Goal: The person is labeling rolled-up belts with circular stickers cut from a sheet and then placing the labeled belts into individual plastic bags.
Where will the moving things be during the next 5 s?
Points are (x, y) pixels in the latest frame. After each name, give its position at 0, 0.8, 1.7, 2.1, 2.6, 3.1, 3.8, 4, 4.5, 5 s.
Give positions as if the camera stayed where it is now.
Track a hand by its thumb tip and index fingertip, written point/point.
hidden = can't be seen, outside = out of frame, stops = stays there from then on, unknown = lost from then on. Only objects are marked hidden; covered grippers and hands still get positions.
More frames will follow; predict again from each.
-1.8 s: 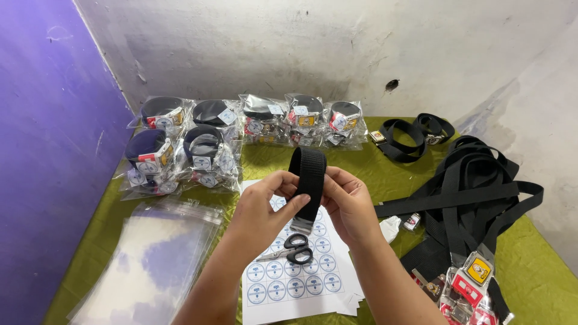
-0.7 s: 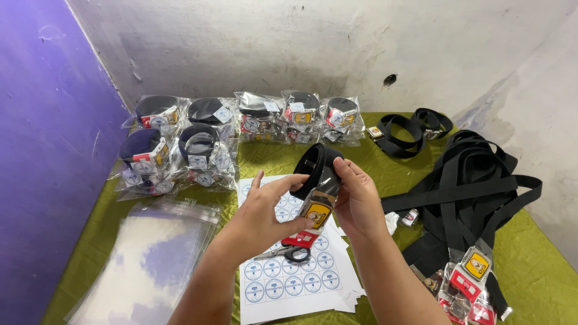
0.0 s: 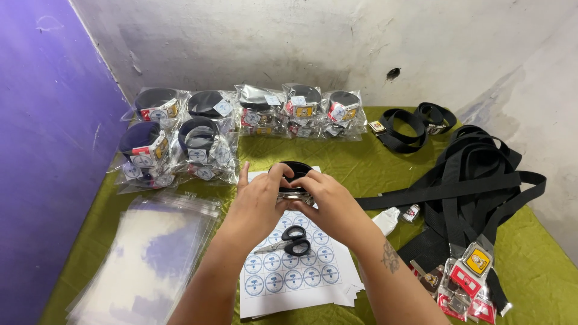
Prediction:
rolled black belt with buckle and red tag: (294, 181) (334, 187) stops
black-handled scissors: (285, 243) (285, 243) (299, 208) (296, 216) (304, 219) (305, 220) (308, 213) (292, 223) (292, 228) (280, 234)
small paper piece with round blue sticker: hidden hidden hidden (276, 234) (274, 223) (279, 228) (274, 207) (269, 203) (257, 197) (263, 202)
left hand: (287, 206)/(291, 178) (216, 235)/(193, 214) (279, 228)/(270, 216) (282, 230)/(271, 211) (279, 223)/(275, 222) (288, 226)/(287, 225) (267, 210)/(265, 214) (261, 208)/(260, 211) (245, 203)/(248, 205) (253, 208)/(254, 211)
right hand: (293, 205)/(293, 186) (305, 223)/(303, 218) (301, 221)/(299, 211) (294, 231)/(293, 222) (293, 230)/(301, 224) (294, 231)/(303, 223) (299, 222)/(307, 217) (295, 238)/(298, 233) (288, 247)/(292, 242) (282, 255)/(281, 258)

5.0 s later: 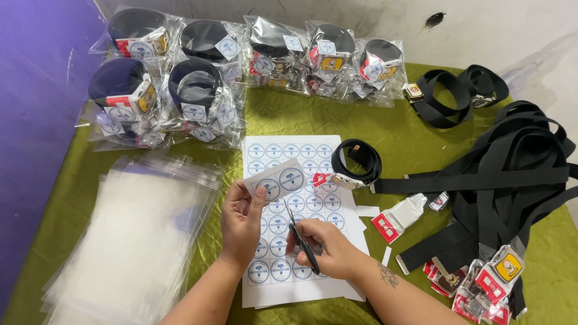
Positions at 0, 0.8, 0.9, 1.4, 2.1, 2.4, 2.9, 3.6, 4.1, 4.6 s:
small paper piece with round blue sticker: (275, 183) (289, 194) (290, 193) (290, 194) (289, 194) (289, 193) (287, 193) (286, 193) (286, 193) (282, 198)
left hand: (262, 190)/(262, 193) (274, 197)/(275, 199) (274, 198)/(274, 200) (277, 199)/(276, 199) (279, 197)/(271, 208) (280, 197)/(273, 207) (278, 196)/(272, 207) (278, 197)/(271, 208) (277, 196)/(271, 208) (276, 199)/(270, 203)
right hand: (296, 256)/(290, 248) (296, 242)/(288, 235) (296, 242)/(288, 235) (296, 242)/(288, 236) (301, 242)/(291, 238) (301, 241)/(292, 236) (297, 238)/(294, 239) stops

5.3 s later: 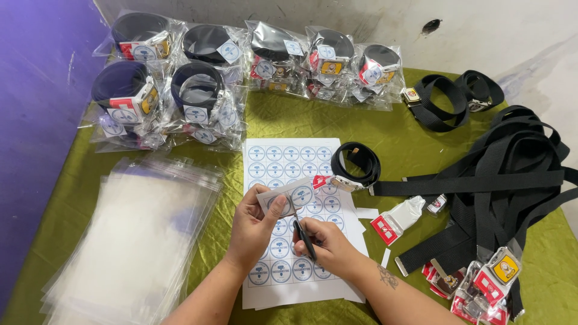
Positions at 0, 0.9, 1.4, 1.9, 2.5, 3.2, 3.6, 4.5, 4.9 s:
black-handled scissors: (299, 227) (301, 225) (302, 224) (302, 223) (332, 197) (330, 207) (302, 231) stops
small paper piece with round blue sticker: (281, 200) (281, 204) (283, 205) (283, 204) (287, 212) (297, 206) (274, 191) (286, 199) (287, 199)
left hand: (282, 199)/(274, 210) (287, 202)/(278, 211) (291, 203)/(280, 213) (292, 202)/(279, 210) (299, 213)/(295, 204) (295, 201)/(295, 203) (267, 190)/(261, 199) (281, 198)/(270, 209) (283, 198)/(270, 210)
right hand: (294, 244)/(297, 245) (294, 238)/(298, 242) (297, 237)/(299, 241) (297, 232)/(300, 240) (313, 206)/(317, 203) (305, 216)/(309, 215) (296, 249)/(293, 248) (300, 245)/(295, 246) (301, 245)/(296, 246)

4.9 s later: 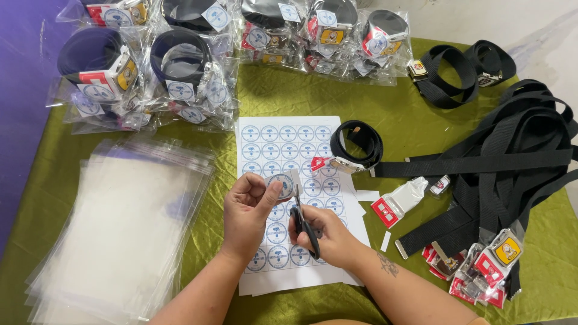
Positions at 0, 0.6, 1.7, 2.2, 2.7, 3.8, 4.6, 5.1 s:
small paper piece with round blue sticker: (283, 185) (282, 185) (277, 187) (276, 187) (280, 192) (275, 187) (300, 201) (281, 184)
left hand: (278, 185)/(265, 197) (277, 185)/(266, 195) (277, 186)/(269, 189) (277, 186)/(271, 190) (282, 189)/(273, 196) (277, 185)/(269, 196) (301, 202)/(294, 205) (286, 185)/(283, 187)
right hand: (298, 236)/(292, 235) (298, 235)/(293, 236) (290, 233)/(296, 236) (287, 233)/(296, 235) (291, 231)/(296, 235) (290, 226)/(295, 230) (309, 205)/(306, 197) (388, 239)/(386, 230)

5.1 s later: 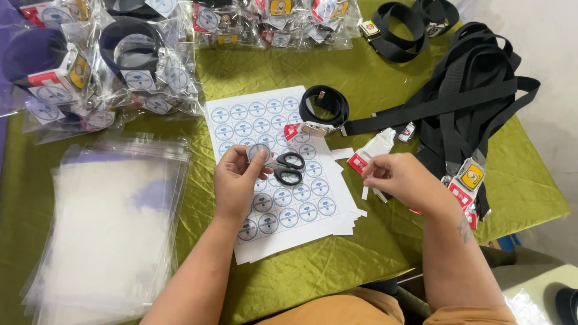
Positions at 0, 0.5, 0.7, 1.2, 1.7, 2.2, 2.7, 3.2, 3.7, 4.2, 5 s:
rolled black belt with buckle and red tag: (323, 110) (323, 110) (323, 110) (323, 110) (323, 110) (323, 110) (323, 110) (323, 110) (324, 109) (323, 115) (284, 138)
black-handled scissors: (280, 168) (280, 168) (280, 168) (280, 168) (280, 168) (280, 168) (314, 164) (341, 221) stops
small paper piece with round blue sticker: (259, 153) (248, 151) (267, 162) (286, 197) (286, 200) hidden hidden hidden hidden hidden hidden
clear plastic bag: hidden hidden hidden (101, 232) (107, 219) (209, 175) (251, 181) (254, 162) (247, 165) (248, 166) (239, 170)
left hand: (264, 153)/(261, 156) (246, 152)/(253, 146) (266, 160)/(272, 150) (174, 153)/(154, 139) (173, 158)/(169, 154) (256, 159)/(259, 147) (301, 184)/(274, 145) (257, 153)/(253, 152) (257, 160)/(257, 150) (279, 171)/(289, 165) (290, 170)/(274, 148)
right hand: (367, 186)/(365, 180) (325, 148)/(323, 137) (290, 168)/(287, 147) (292, 198)/(288, 184) (290, 176)/(286, 165) (329, 181)/(333, 179) (297, 170)/(282, 167) (313, 165)/(318, 166) (304, 131)/(316, 121) (316, 141)/(326, 127) (289, 166)/(293, 160)

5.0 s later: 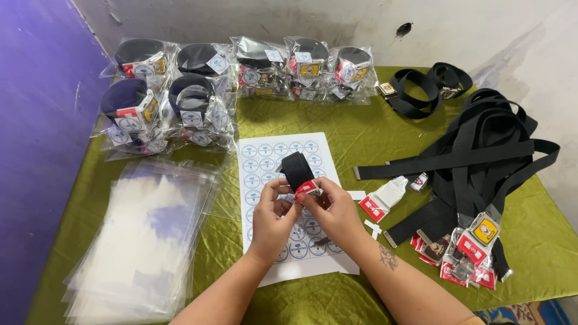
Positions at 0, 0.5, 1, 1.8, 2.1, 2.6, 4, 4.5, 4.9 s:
rolled black belt with buckle and red tag: (299, 174) (297, 174) (293, 181) (287, 194) (283, 186) (284, 182) (333, 146) (340, 145) (345, 142)
clear plastic bag: (257, 197) (257, 197) (257, 197) (257, 197) (257, 197) (257, 197) (257, 197) (331, 224) (311, 216)
left hand: (301, 202)/(289, 182) (266, 180)/(262, 168) (274, 182)/(269, 166) (273, 181)/(276, 179) (263, 178)/(266, 167) (263, 179)/(264, 165) (309, 207)/(290, 190) (335, 243)/(353, 238) (292, 215)/(305, 207)
right hand: (301, 198)/(305, 194) (305, 193)/(306, 188) (294, 208)/(295, 195) (297, 221)/(299, 211) (293, 209)/(301, 201) (299, 203)/(304, 197) (340, 168)/(350, 166) (345, 165)/(350, 164) (349, 161)/(357, 162)

